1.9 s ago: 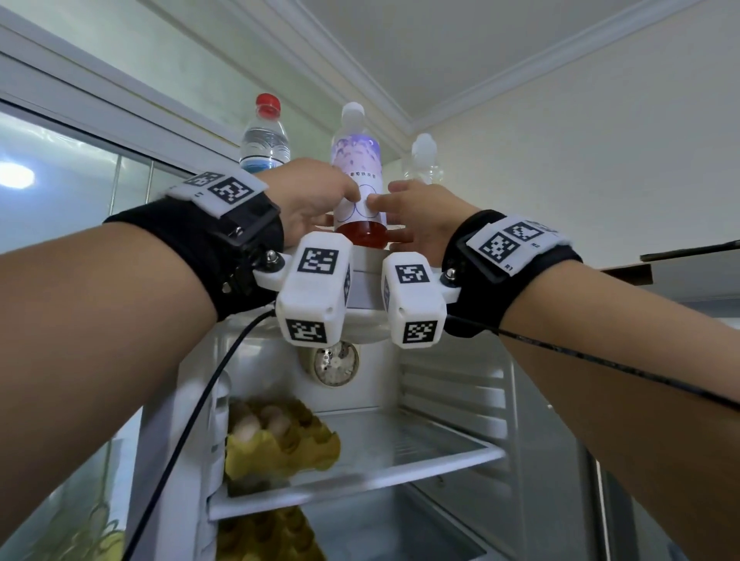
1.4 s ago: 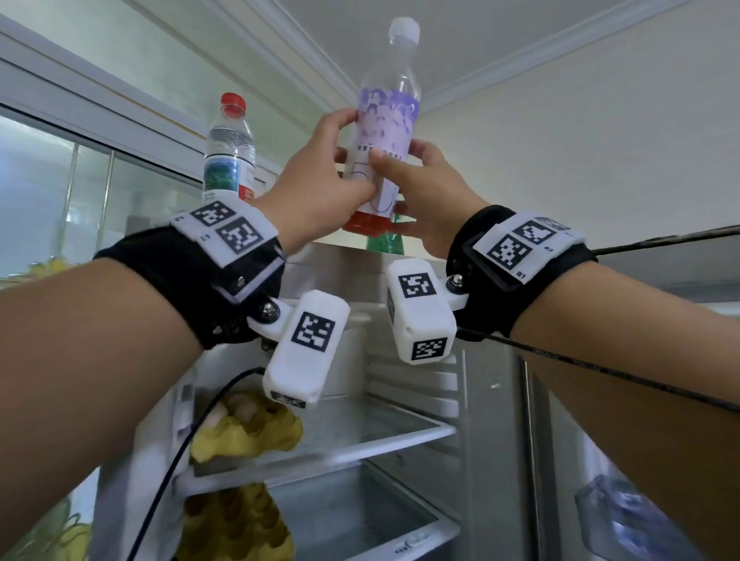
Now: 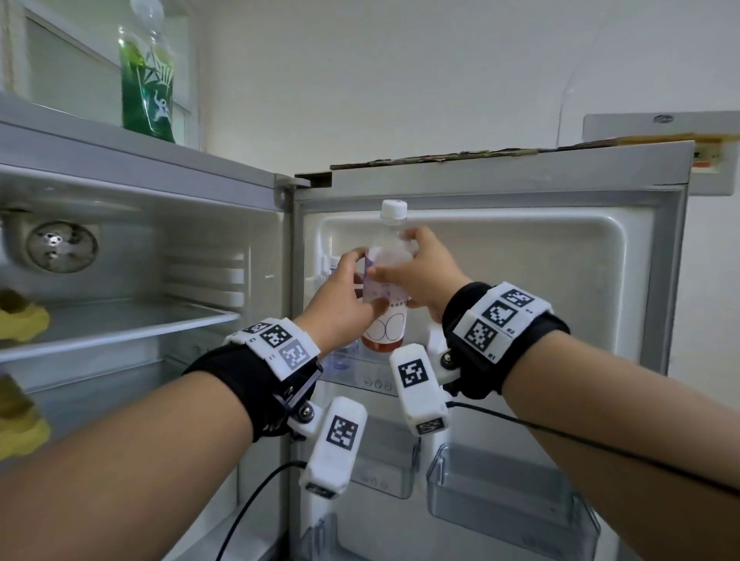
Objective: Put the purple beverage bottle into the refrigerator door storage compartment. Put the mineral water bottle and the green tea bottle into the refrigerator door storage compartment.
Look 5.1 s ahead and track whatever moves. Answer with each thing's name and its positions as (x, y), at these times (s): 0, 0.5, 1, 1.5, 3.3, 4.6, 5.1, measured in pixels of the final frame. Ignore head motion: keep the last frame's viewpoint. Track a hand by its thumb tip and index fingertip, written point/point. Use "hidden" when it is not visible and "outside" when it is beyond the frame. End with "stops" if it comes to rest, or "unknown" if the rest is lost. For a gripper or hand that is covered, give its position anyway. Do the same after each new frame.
purple-label beverage bottle: (387, 281) (385, 316) (357, 299) stops
red-capped mineral water bottle: outside outside outside outside outside (297, 115) (418, 243)
green tea bottle: (147, 76) (147, 76) (147, 76) (147, 76) (152, 38) (369, 98) (521, 235)
left hand: (389, 299)/(366, 246) (371, 326)/(363, 282) (354, 290)/(343, 256) (227, 150)/(215, 125) outside (296, 90)/(272, 62) (470, 254)/(427, 217)
right hand: (366, 271)/(396, 236) (361, 293)/(388, 264) (371, 233)/(396, 207) (248, 125)/(270, 139) (126, 49)/(168, 54) (347, 129)/(383, 105) (515, 272)/(536, 228)

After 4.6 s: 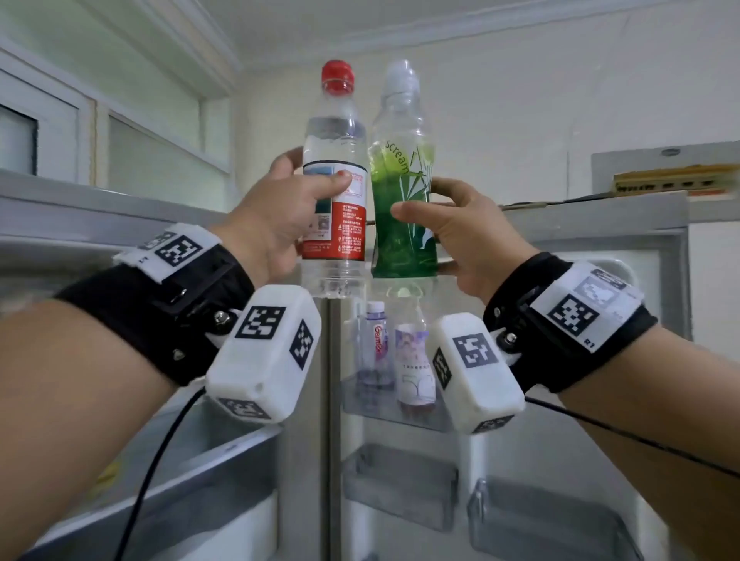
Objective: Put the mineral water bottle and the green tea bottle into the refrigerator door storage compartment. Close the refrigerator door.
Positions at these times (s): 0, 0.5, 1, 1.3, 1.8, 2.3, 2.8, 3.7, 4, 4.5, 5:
red-capped mineral water bottle: (335, 185) (443, 285) (479, 383) (484, 421) (488, 437) (485, 434) (471, 434) stops
green tea bottle: (402, 183) (537, 284) (570, 386) (563, 417) (565, 447) (561, 452) (567, 454) (554, 491) (512, 554) stops
refrigerator door: (515, 445) (515, 445) (515, 445) (515, 445) (515, 445) (515, 445) (515, 445) (515, 445) (515, 445) (459, 514) (371, 542)
left hand: (349, 184)/(327, 161) (493, 302)/(453, 270) (537, 402)/(491, 362) (536, 439)/(491, 403) (540, 457)/(494, 423) (524, 448)/(504, 437) (541, 492)/(560, 513) outside outside outside outside
right hand: (389, 211)/(412, 186) (532, 316)/(548, 276) (561, 414)/(585, 375) (555, 447)/(581, 408) (543, 479)/(569, 426) (543, 489)/(574, 437) (563, 494)/(592, 438) (541, 542)/(574, 479) outside/(573, 530) outside/(682, 505) outside/(386, 541)

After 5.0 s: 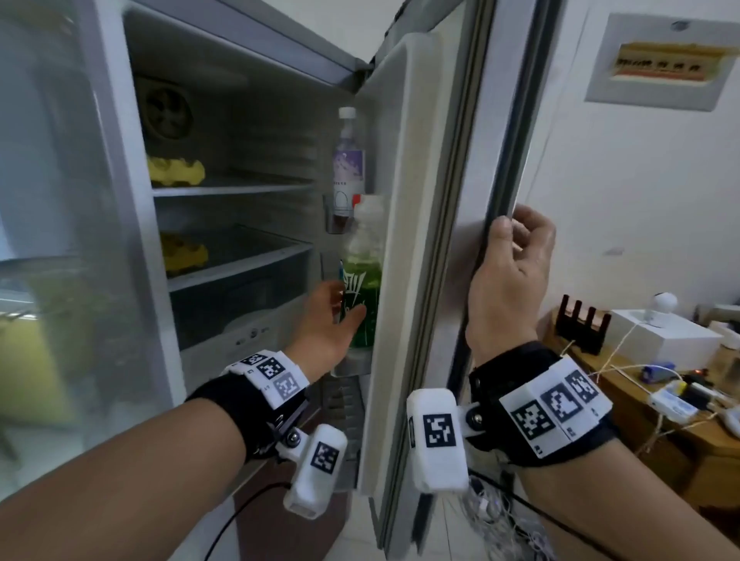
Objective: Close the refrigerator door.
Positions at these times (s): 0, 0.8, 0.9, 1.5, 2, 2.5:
refrigerator door: (445, 260) (318, 236) (308, 231) (306, 233) (305, 239) (306, 240)
left hand: (363, 303)/(347, 284) (242, 279)/(201, 231) (227, 277)/(186, 227) (188, 265)/(127, 221) (146, 254)/(106, 226) (143, 253)/(107, 228)
right hand: (502, 221)/(510, 206) (311, 218)/(348, 202) (308, 226)/(326, 204) (255, 230)/(277, 209) (217, 229)/(235, 206) (207, 231)/(232, 208)

